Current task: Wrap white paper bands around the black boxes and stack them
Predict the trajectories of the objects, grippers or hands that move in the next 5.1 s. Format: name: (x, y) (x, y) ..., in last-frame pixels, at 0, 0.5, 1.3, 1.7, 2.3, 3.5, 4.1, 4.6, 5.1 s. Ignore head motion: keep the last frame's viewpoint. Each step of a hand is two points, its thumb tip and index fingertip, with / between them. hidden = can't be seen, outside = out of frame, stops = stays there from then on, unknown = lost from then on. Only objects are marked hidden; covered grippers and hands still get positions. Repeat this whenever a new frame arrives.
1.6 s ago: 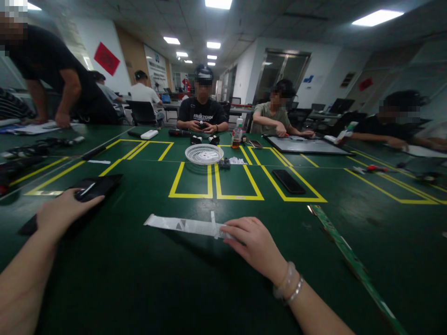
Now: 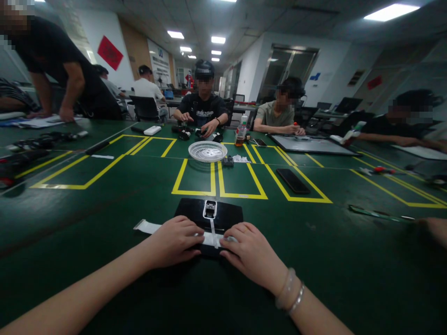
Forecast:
flat black box: (208, 226) (209, 227) (123, 183) (62, 198) (54, 202) (54, 202) (80, 195) (200, 227) (205, 233)
white paper band: (192, 236) (192, 236) (127, 188) (89, 194) (81, 215) (218, 196) (263, 192) (263, 192) (220, 184)
left hand: (197, 249)/(206, 241) (203, 257)/(212, 216) (137, 191)/(124, 184) (103, 199)/(74, 205) (103, 200)/(87, 204) (130, 189)/(117, 185) (113, 192)/(89, 187) (190, 256)/(200, 219) (197, 256)/(201, 235)
right hand: (223, 252)/(219, 244) (221, 255)/(216, 245) (227, 243)/(220, 235) (227, 244)/(220, 237) (227, 245)/(219, 237) (241, 217)/(240, 211) (267, 202)/(267, 199) (266, 202)/(266, 198) (242, 218)/(239, 209)

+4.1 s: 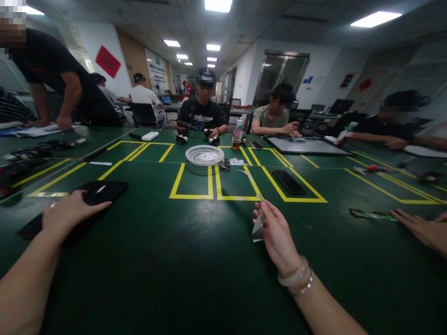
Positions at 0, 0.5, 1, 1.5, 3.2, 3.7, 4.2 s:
flat black box: (78, 202) (196, 230) (200, 235) (196, 232) (51, 204) (41, 211) (41, 211)
white paper band: (258, 194) (258, 194) (215, 187) (187, 247) (71, 200) (76, 202) (111, 195)
left hand: (111, 198)/(87, 194) (187, 259)/(197, 222) (194, 259)/(197, 238) (191, 250)/(196, 245) (85, 200)/(49, 214) (94, 204)/(69, 218) (114, 200)/(121, 200)
right hand: (261, 203)/(262, 200) (261, 203)/(261, 200) (237, 220)/(235, 211) (218, 255)/(211, 249) (226, 241)/(220, 238) (227, 241)/(221, 239) (228, 241)/(219, 234)

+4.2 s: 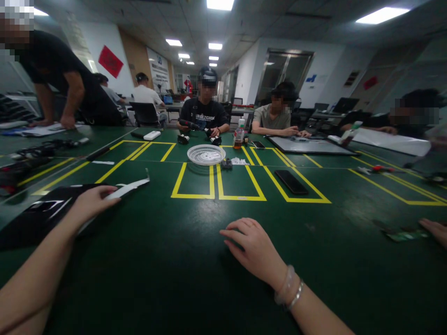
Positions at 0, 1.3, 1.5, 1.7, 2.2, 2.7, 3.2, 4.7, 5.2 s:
flat black box: (46, 212) (54, 204) (55, 204) (71, 202) (197, 229) (200, 236) (197, 230) (72, 196) (66, 203)
white paper band: (113, 195) (260, 199) (263, 199) (264, 200) (261, 204) (199, 207) (190, 244) (90, 200) (89, 201)
right hand: (230, 241)/(221, 235) (262, 204)/(261, 199) (265, 202)/(263, 199) (266, 202)/(264, 199) (264, 203)/(261, 198) (232, 228)/(226, 217) (224, 254)/(216, 248) (229, 245)/(218, 232) (228, 245)/(218, 233)

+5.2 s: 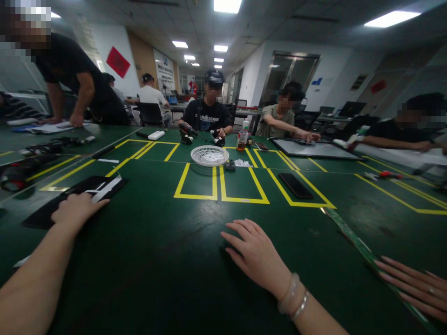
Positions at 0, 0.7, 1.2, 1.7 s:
white paper band: (94, 198) (131, 193) (199, 237) (261, 188)
left hand: (110, 200)/(94, 210) (133, 199)/(137, 189) (186, 239)/(205, 232) unknown
right hand: (231, 247)/(221, 235) (230, 248)/(220, 235) (226, 252)/(216, 239) (266, 206)/(269, 199)

